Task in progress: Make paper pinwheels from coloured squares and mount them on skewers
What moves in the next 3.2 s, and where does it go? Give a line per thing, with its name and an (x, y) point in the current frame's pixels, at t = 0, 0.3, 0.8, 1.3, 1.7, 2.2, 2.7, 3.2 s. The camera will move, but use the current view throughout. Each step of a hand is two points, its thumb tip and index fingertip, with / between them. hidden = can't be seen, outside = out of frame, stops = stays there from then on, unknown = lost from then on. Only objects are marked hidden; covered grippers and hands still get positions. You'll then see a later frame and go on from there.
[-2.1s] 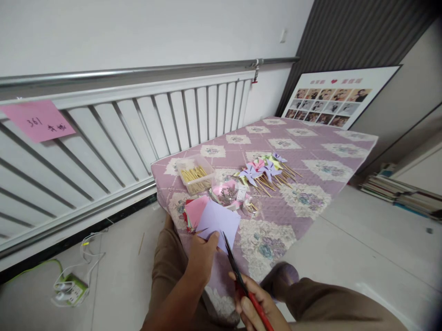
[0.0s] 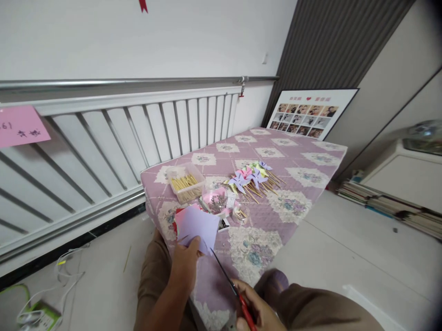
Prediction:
lavender paper square for pinwheel: (198, 228) (207, 239) (219, 254) (216, 251) (213, 248) (213, 251) (221, 253) (222, 246)
red-handled scissors: (238, 296) (274, 262) (263, 227) (265, 230) stops
left hand: (200, 237)/(200, 244) (206, 244)/(205, 241) (218, 255)/(217, 253) (214, 252)/(213, 247) stops
right hand: (239, 309)/(234, 279) (268, 265)/(270, 251) (264, 234)/(267, 228) (256, 241)/(258, 232) (228, 270)/(225, 265) (228, 265)/(228, 251) (230, 254)/(232, 258) (229, 254)/(233, 260)

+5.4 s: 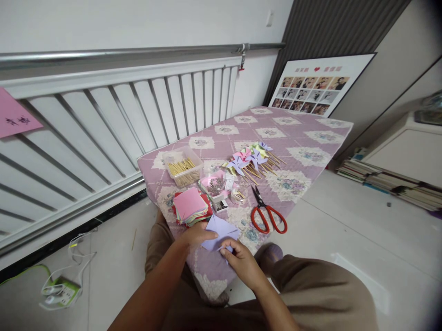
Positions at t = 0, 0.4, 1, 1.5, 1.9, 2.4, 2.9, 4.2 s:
lavender paper square for pinwheel: (220, 233) (219, 231) (218, 231) (218, 231) (218, 231) (223, 240) (215, 240) (214, 230)
right hand: (222, 248)/(221, 251) (220, 242)/(221, 247) (221, 241)/(224, 247) (221, 241)/(224, 247) (221, 241)/(225, 247) (233, 227)/(230, 223) (213, 242)/(210, 239) (212, 230)/(210, 227)

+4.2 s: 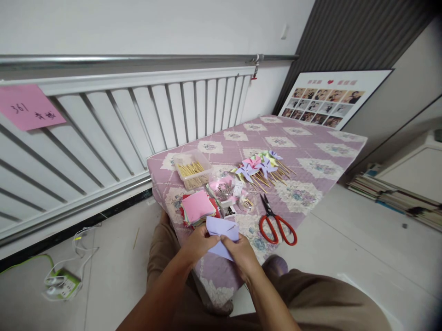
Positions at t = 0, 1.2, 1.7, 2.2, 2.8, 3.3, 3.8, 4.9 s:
lavender paper square for pinwheel: (222, 235) (224, 237) (226, 237) (226, 236) (225, 236) (225, 235) (228, 239) (233, 235)
right hand: (221, 235)/(218, 232) (238, 255)/(233, 246) (232, 256)/(229, 259) (229, 247)/(232, 255) (229, 245)/(234, 255) (229, 244)/(235, 255) (239, 237)/(241, 228) (232, 236)/(231, 230)

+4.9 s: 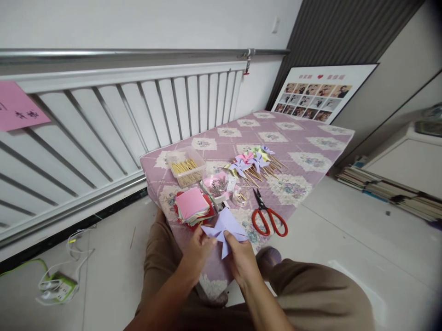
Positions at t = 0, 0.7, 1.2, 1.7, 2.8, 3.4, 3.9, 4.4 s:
lavender paper square for pinwheel: (225, 229) (221, 230) (214, 228) (215, 230) (218, 232) stops
right hand: (224, 230)/(223, 224) (219, 232)/(219, 226) (232, 232)/(233, 227) (226, 242)/(221, 235) (224, 240)/(228, 248) (226, 239)/(230, 246) (235, 233)/(233, 235) (237, 232)/(237, 231)

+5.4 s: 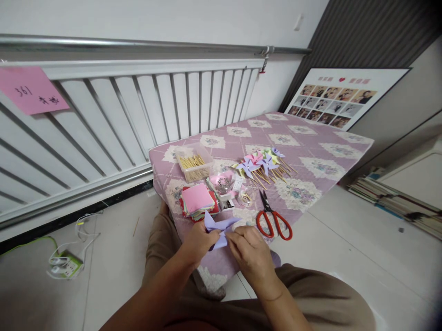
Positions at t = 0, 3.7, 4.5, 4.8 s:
lavender paper square for pinwheel: (220, 230) (220, 224) (225, 221) (223, 221)
left hand: (220, 232)/(221, 230) (217, 226)/(218, 225) (227, 225)/(226, 226) (226, 226)/(226, 227)
right hand: (231, 236)/(225, 234) (241, 222)/(240, 225) (235, 226)/(232, 226) (231, 228)/(226, 230)

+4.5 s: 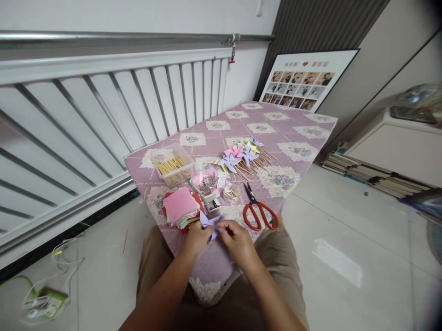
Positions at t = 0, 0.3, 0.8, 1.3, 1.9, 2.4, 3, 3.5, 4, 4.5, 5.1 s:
right hand: (221, 228)/(218, 229) (217, 230)/(212, 234) (218, 230)/(215, 234) (217, 231)/(216, 236) (217, 231)/(217, 236) (217, 230)/(217, 235) (215, 228)/(222, 224) (215, 227)/(221, 218) (214, 229)/(216, 232) stops

